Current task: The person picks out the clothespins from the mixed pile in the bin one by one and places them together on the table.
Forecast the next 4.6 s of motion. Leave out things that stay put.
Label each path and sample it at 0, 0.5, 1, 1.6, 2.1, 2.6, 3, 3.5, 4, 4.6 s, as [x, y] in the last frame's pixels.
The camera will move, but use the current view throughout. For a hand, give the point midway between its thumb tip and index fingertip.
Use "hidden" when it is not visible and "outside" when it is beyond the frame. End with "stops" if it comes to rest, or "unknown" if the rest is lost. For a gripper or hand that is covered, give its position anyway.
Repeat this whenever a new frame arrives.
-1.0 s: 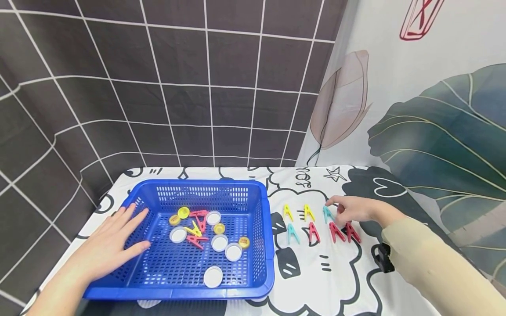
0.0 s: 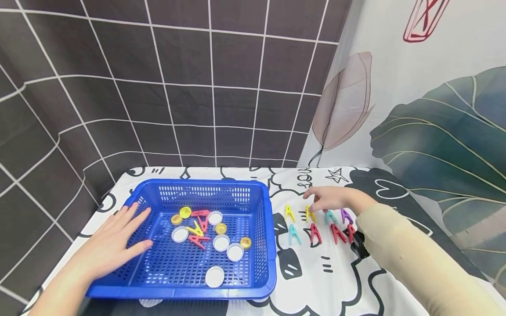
right hand: [309, 206] [294, 204] [282, 197] [264, 193] [242, 201] [223, 206] [212, 215] [203, 227] [199, 238] [195, 246]

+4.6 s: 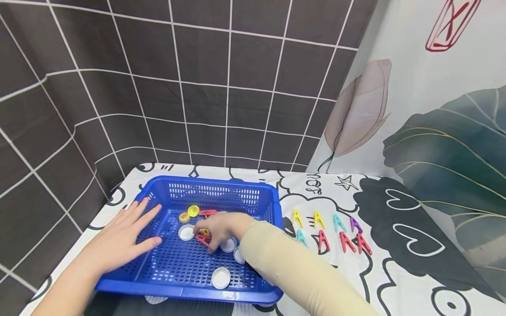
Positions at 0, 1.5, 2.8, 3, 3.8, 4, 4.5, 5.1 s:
red clothespin: [202, 240] [202, 238] [226, 211] [230, 208] [260, 197] [267, 194] [286, 190] [303, 202]
right hand: [203, 245] [204, 243] [225, 215] [230, 212] [258, 202] [265, 199] [285, 195] [302, 205]

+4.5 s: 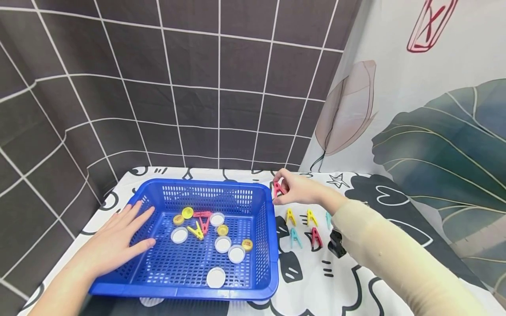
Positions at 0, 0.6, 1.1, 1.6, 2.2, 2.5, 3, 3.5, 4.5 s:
red clothespin: [278, 189] [295, 200] [299, 217] [302, 234] [304, 246] [304, 253] [302, 257] [302, 261] [302, 266]
right hand: [278, 193] [294, 203] [298, 222] [300, 241] [301, 251] [301, 257] [299, 262] [299, 265] [299, 243]

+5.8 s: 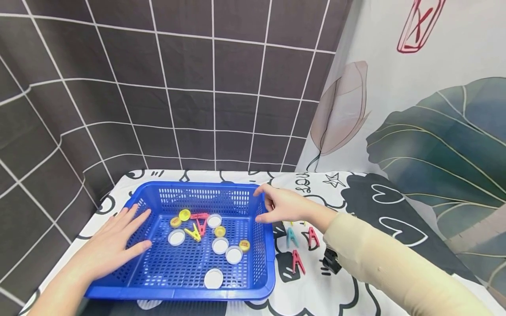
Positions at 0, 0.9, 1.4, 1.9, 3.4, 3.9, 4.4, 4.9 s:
right hand: [258, 209] [229, 211] [211, 210] [200, 205] [187, 230] [192, 235] [186, 237] [189, 241]

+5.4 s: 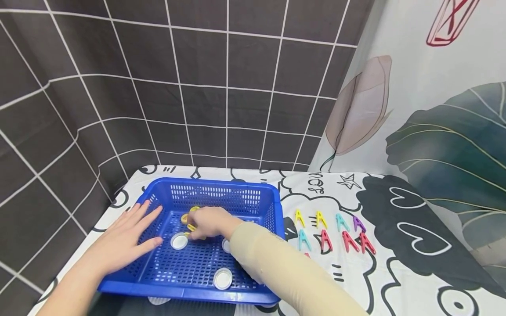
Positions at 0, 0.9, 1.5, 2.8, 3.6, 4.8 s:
yellow clothespin: [190, 229] [179, 217] [186, 206] [246, 188] [281, 183] [322, 214]
right hand: [192, 235] [178, 218] [186, 206] [252, 187] [291, 184] [332, 218]

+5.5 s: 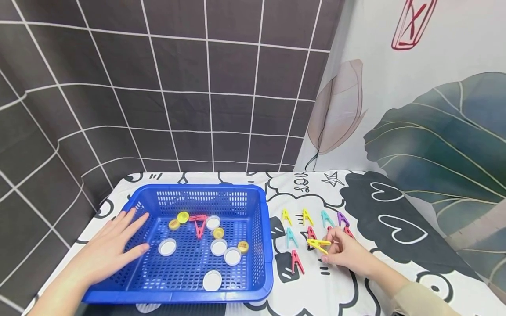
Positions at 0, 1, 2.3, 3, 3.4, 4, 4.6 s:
yellow clothespin: [319, 245] [318, 259] stops
right hand: [329, 252] [324, 272] [322, 263] [294, 225] [275, 218] [249, 204] [228, 205]

